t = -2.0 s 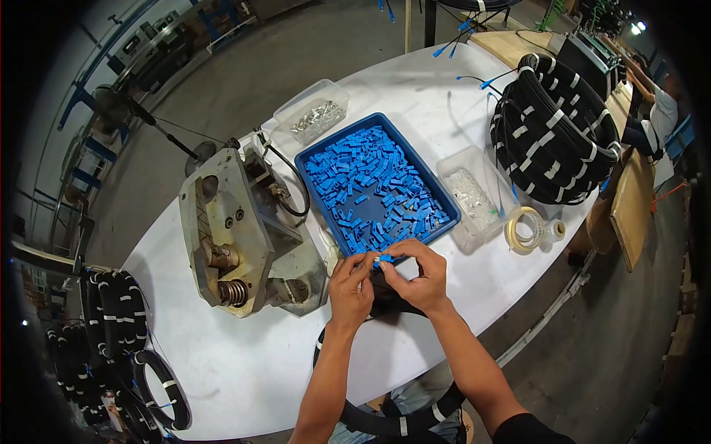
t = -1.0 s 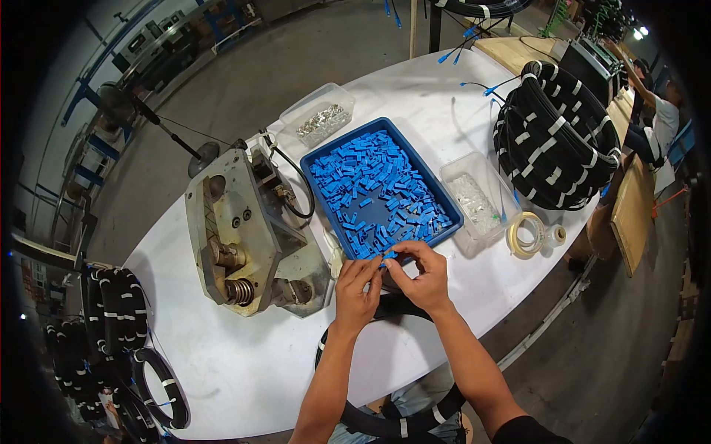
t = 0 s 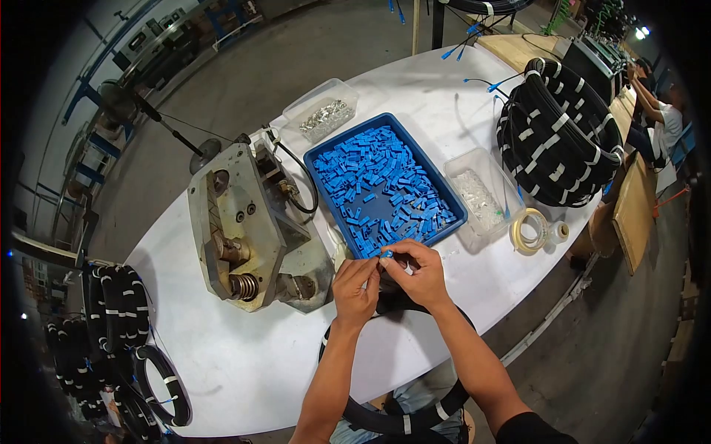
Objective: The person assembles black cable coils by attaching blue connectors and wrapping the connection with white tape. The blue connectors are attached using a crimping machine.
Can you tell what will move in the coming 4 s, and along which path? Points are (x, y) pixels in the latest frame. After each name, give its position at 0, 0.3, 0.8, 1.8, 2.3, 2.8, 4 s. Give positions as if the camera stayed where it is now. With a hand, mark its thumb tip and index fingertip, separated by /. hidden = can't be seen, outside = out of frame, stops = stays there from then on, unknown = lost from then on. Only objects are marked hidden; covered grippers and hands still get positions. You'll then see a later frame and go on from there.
small blue connector housing: (386, 254) (384, 255) (383, 256) (399, 244) stops
right hand: (384, 262)/(385, 252) (384, 261)/(385, 251) (382, 262)/(383, 255) (399, 246)/(400, 243) (397, 247)/(401, 246) (397, 248)/(399, 244) (394, 251)/(393, 243)

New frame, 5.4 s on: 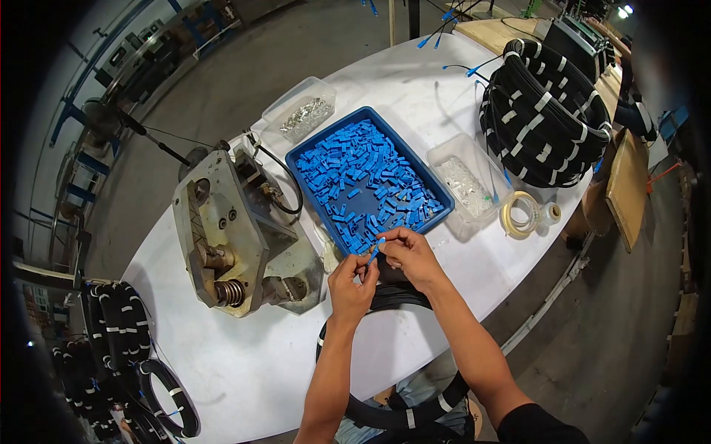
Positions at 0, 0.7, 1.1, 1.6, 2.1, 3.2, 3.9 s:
black cable coil with white tape bands: (394, 356) (394, 356) (395, 355) (397, 356) (396, 356) (396, 358) (415, 360)
small blue connector housing: (380, 242) (378, 243) (378, 245) (382, 239) (381, 242) (381, 243) (415, 261)
left hand: (374, 261)/(369, 262) (374, 262)/(368, 265) (373, 262)/(369, 263) (372, 263)/(368, 263) (374, 263)/(370, 265) (375, 262)/(369, 262) (410, 271)/(408, 266)
right hand: (381, 246)/(378, 238) (378, 248)/(376, 240) (377, 250)/(377, 243) (382, 243)/(380, 236) (381, 246)/(379, 238) (381, 253)/(381, 234) (405, 310)/(422, 273)

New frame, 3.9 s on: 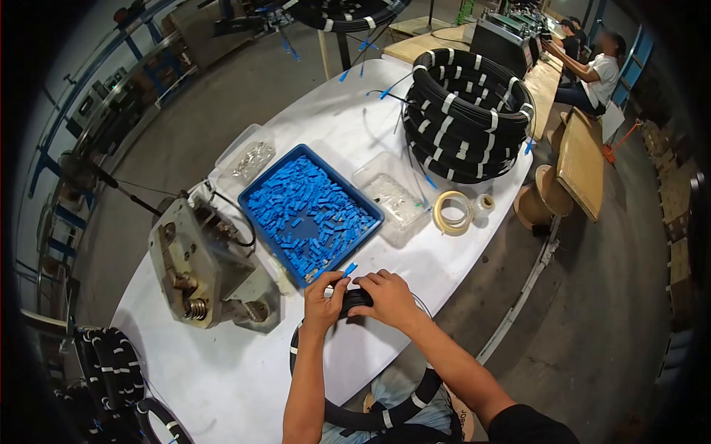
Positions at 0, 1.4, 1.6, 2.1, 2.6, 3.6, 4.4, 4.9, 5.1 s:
black cable coil with white tape bands: (368, 359) (397, 277) (396, 280) (395, 282) (393, 283) (382, 300) stops
small blue connector housing: (350, 270) (398, 229) (392, 227) (388, 227) (386, 226) (373, 219) stops
left hand: (347, 279)/(345, 276) (392, 230)/(394, 221) (387, 230)/(389, 220) (383, 231)/(384, 220) (383, 230)/(383, 219) (370, 226)/(369, 216) stops
right hand: (351, 315)/(360, 280) (415, 203)/(416, 203) (397, 202)/(397, 202) (398, 213)/(395, 212) (395, 211)/(391, 210) (379, 199)/(377, 190) stops

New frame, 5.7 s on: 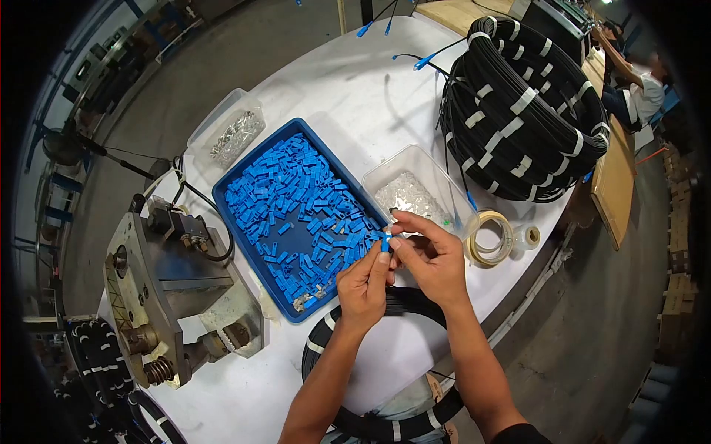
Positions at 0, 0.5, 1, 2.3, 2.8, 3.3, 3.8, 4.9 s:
black cable coil with white tape bands: (383, 365) (383, 365) (383, 365) (375, 396) (317, 438) (290, 430) (293, 424) (305, 417)
small blue connector housing: (386, 243) (385, 243) (385, 244) (341, 311) (226, 396) (197, 430) (218, 434) (211, 416)
small clear dust cap: (388, 231) (388, 232) (387, 234) (341, 305) (219, 396) (194, 432) (216, 439) (209, 420)
left hand: (384, 256)/(386, 238) (384, 256)/(387, 236) (383, 257)/(384, 239) (343, 331)/(350, 327) (232, 402)/(240, 397) (222, 411)/(193, 403) (248, 393)/(224, 379) (258, 392)/(234, 377)
right hand: (395, 242)/(391, 222) (392, 245)/(388, 224) (391, 245)/(388, 228) (412, 342)/(413, 319) (311, 392)/(295, 376) (252, 395)/(224, 380) (292, 391)/(285, 369) (320, 379)/(316, 362)

